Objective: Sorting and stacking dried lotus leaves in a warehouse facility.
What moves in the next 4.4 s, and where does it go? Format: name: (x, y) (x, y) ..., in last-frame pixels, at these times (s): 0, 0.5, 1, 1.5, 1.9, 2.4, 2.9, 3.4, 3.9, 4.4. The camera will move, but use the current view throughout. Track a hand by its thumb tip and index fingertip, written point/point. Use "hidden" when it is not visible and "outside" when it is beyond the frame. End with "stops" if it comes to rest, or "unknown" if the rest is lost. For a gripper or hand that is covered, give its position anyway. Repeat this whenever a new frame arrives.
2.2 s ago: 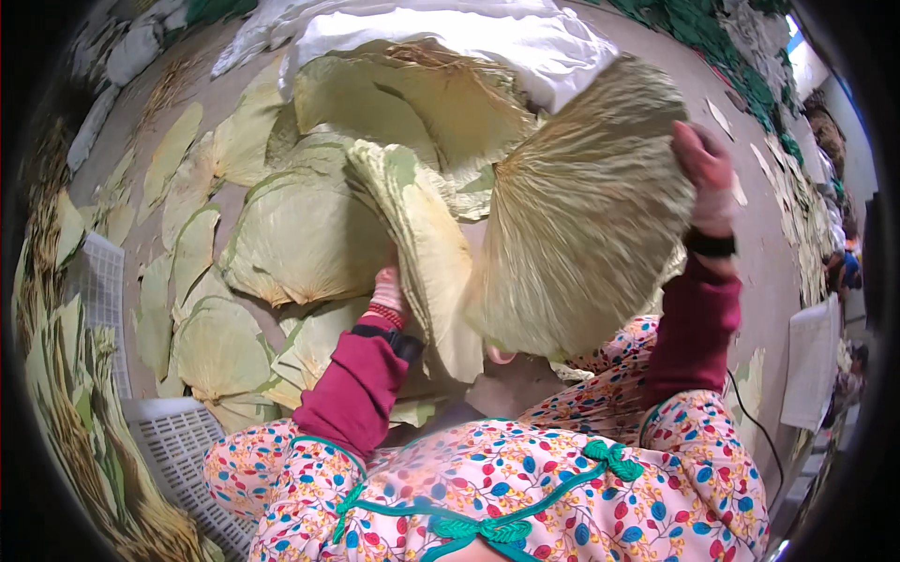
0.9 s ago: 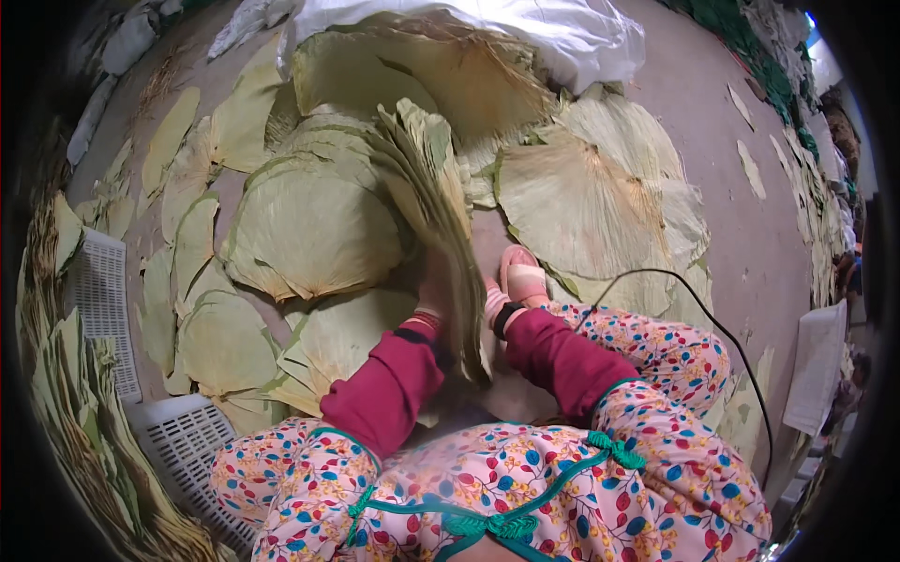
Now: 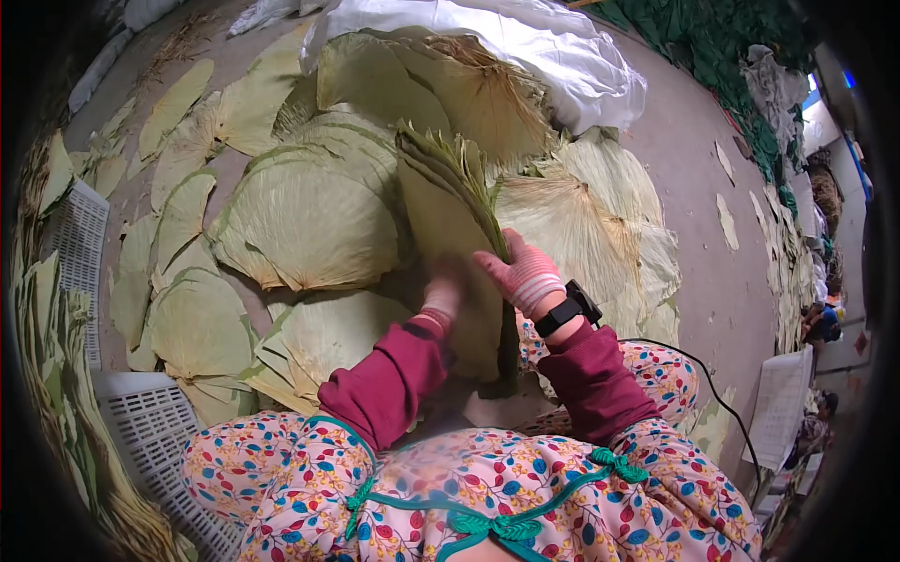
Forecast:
bundle of large dried lotus leaves: (457, 246) (456, 248) (472, 258) (644, 162) (467, 200) (369, 141) (372, 322) (383, 323) (394, 321) (390, 297)
stack of green-rimmed dried lotus leaves: hidden hidden hidden (424, 271) (408, 294) (385, 281) (346, 257) stops
left hand: (464, 286)/(460, 260) (452, 267)/(442, 259) (401, 266)/(390, 257) (390, 238)/(386, 230) (343, 238)/(304, 225) (264, 269)/(269, 234) (363, 316)/(354, 294) (376, 342)/(366, 302) (384, 339)/(365, 304) (384, 331)/(363, 298)
right hand: (479, 256)/(509, 236) (489, 244)/(511, 252) (500, 228)/(522, 237) (830, 117)/(808, 69) (557, 111)/(553, 124) (553, 167)/(546, 181) (391, 315)/(389, 294) (411, 300)/(395, 266) (413, 306)/(410, 288) (412, 282)/(410, 260)

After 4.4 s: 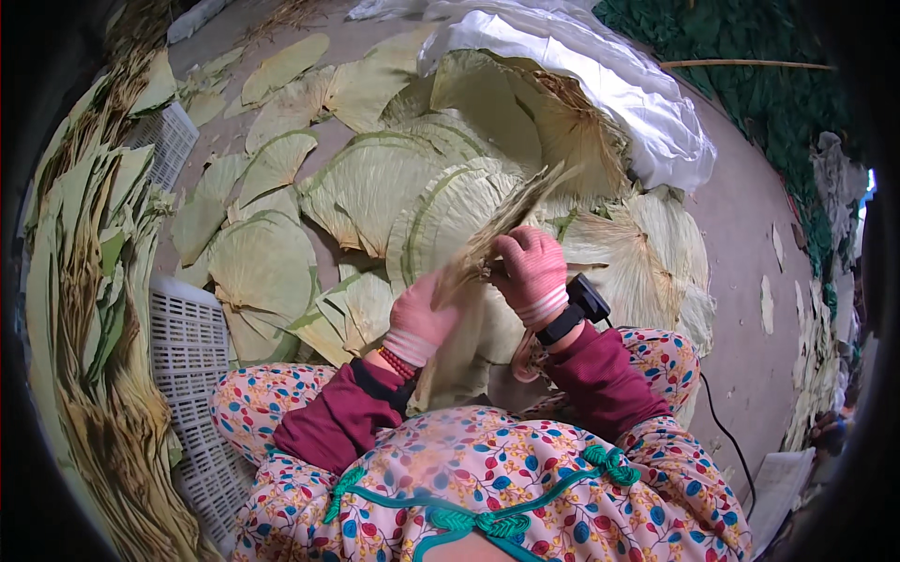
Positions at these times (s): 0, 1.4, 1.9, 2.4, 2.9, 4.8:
bundle of large dried lotus leaves: (471, 274) (423, 332) (362, 165) (363, 219) (307, 210) (441, 124)
left hand: (455, 303)/(446, 270) (446, 306)/(442, 272) (288, 234)/(308, 211) (304, 265)/(325, 235) (276, 269)/(295, 244) (331, 228)/(321, 210)
right hand: (495, 265)/(499, 246) (450, 312)/(446, 269) (607, 117)/(570, 87) (383, 155)/(367, 113) (386, 161)/(375, 92) (604, 93)/(597, 77)

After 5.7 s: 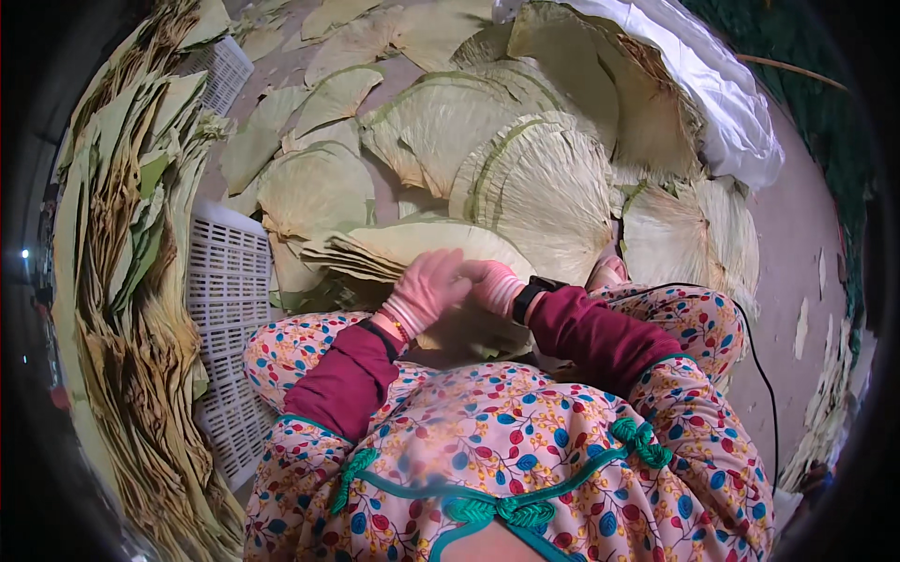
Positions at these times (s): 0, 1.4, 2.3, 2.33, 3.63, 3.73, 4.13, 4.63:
bundle of large dried lotus leaves: (415, 267) outside outside outside hidden hidden hidden hidden
left hand: (458, 290)/(466, 274) (365, 138)/(331, 79) (318, 109)/(309, 80) (318, 108)/(308, 79) unknown
right hand: (459, 288)/(451, 275) (505, 150)/(492, 88) (404, 206)/(397, 193) (408, 222)/(400, 201) (564, 276)/(555, 252) (568, 275)/(560, 251) (562, 263)/(555, 237) outside

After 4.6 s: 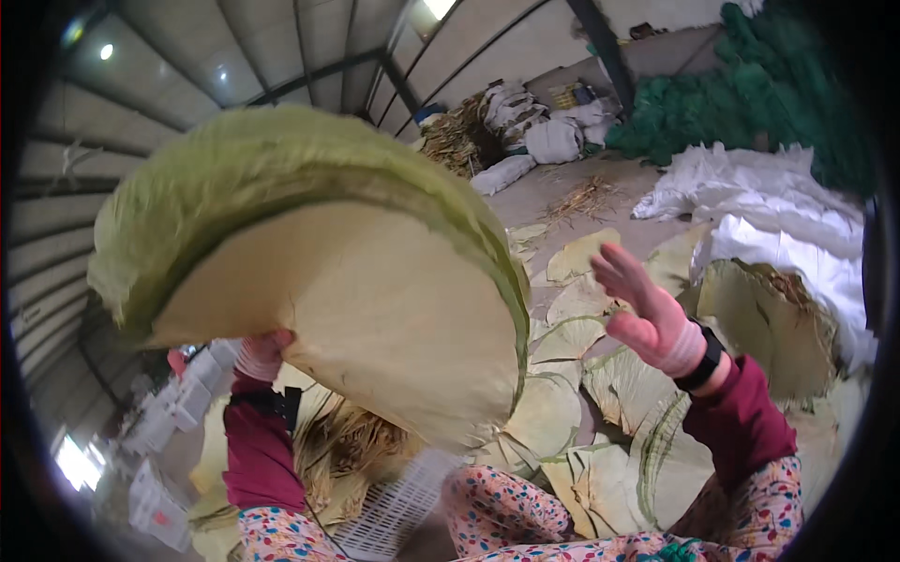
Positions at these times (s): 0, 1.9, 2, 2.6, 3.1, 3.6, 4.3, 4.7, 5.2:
stack of green-rimmed dried lotus leaves: (675, 464) (675, 464) (675, 464) (689, 455) (683, 454) (664, 461) (707, 402) hidden hidden
bundle of yellowish folded lotus leaves: (591, 489) (591, 489) (591, 489) (591, 489) (591, 489) (590, 503) (617, 497) (631, 470) (626, 476)
left hand: (279, 335)/(269, 304) (271, 399)/(267, 395) (255, 403)/(249, 397) (545, 453)/(533, 423) (549, 481)/(516, 473) (585, 488)/(575, 483) (591, 494)/(586, 499) (619, 477)/(633, 469) (620, 515)/(629, 504)
right hand: (612, 333)/(614, 251) (628, 408)/(623, 391) (650, 397)/(646, 384) (742, 472)/(761, 462) (718, 468)/(741, 455) (706, 466)/(718, 465) (735, 410)/(744, 391) (649, 495)/(656, 466) (625, 483)/(622, 485)

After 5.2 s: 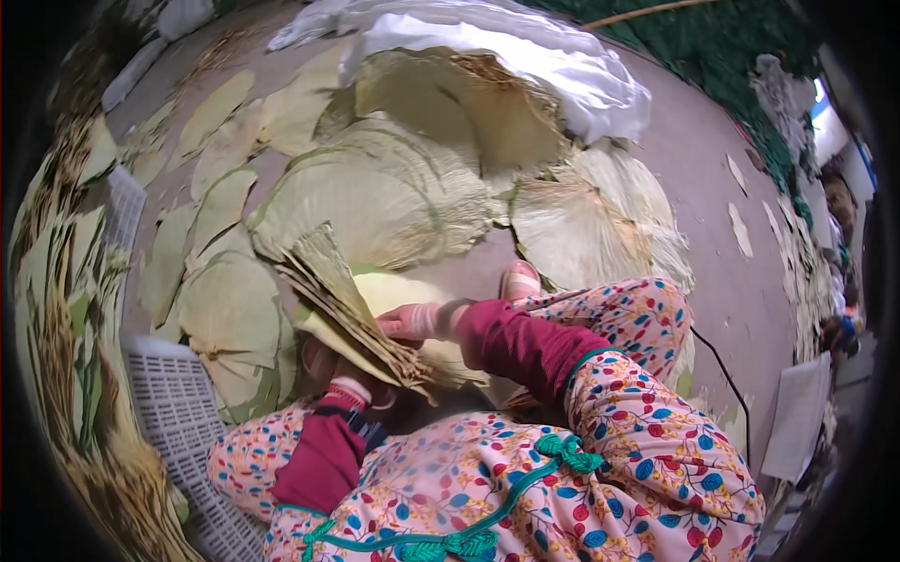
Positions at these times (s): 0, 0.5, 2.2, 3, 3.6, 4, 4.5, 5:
bundle of yellowish folded lotus leaves: (368, 320) (161, 278) (343, 334) (346, 310) (331, 313) (333, 320) (346, 328) (349, 333)
left hand: (398, 357)/(398, 340) (366, 342)/(356, 326) (360, 340)/(357, 327) (368, 349)/(366, 330) (386, 316)/(376, 303) (363, 326)/(354, 309) (328, 336)/(328, 331) (300, 354)/(293, 345)
right hand: (374, 330)/(373, 330) (252, 222)/(217, 195) (378, 320)/(372, 312) (362, 301)/(358, 296) (348, 337)/(359, 298) (335, 319)/(346, 305) (371, 320)/(381, 308) (600, 213)/(618, 208)

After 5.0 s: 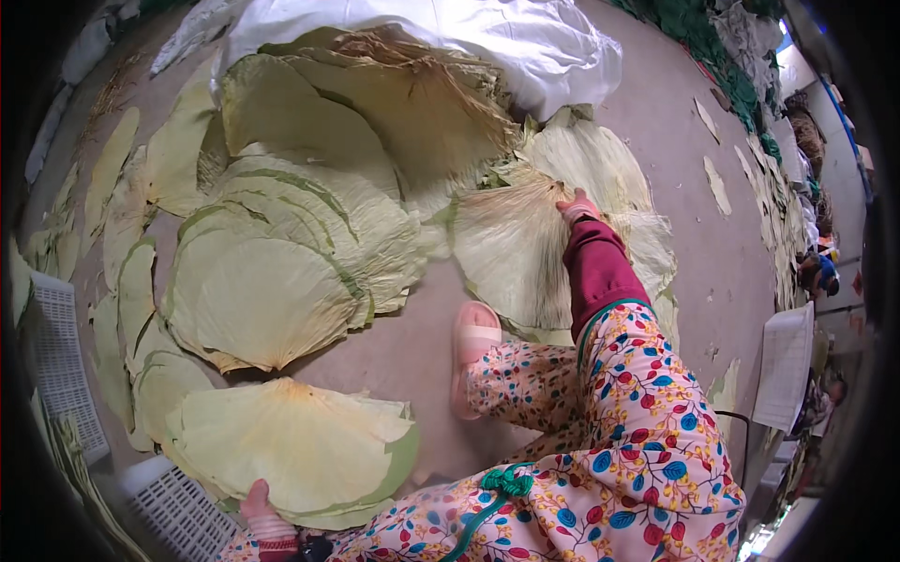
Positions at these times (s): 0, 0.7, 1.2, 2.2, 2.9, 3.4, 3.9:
ribbed fan-shaped dried lotus leaf: (520, 253) (542, 247) (534, 255) (534, 255) hidden hidden hidden
bundle of yellowish folded lotus leaves: (295, 447) (292, 443) (296, 448) (272, 416) (265, 411) (273, 393) (252, 385)
left hand: (262, 481)/(252, 464) (246, 469)/(255, 460) (251, 465)/(255, 447) (327, 401)/(315, 389) (298, 408)/(302, 395) (329, 389)/(309, 368) (293, 389)/(287, 372)
right hand: (556, 205)/(578, 191) (606, 200)/(617, 201) (446, 232)/(461, 203) (280, 467)/(282, 435) (232, 419)/(240, 392) (234, 434)/(243, 402) (227, 425)/(238, 401)

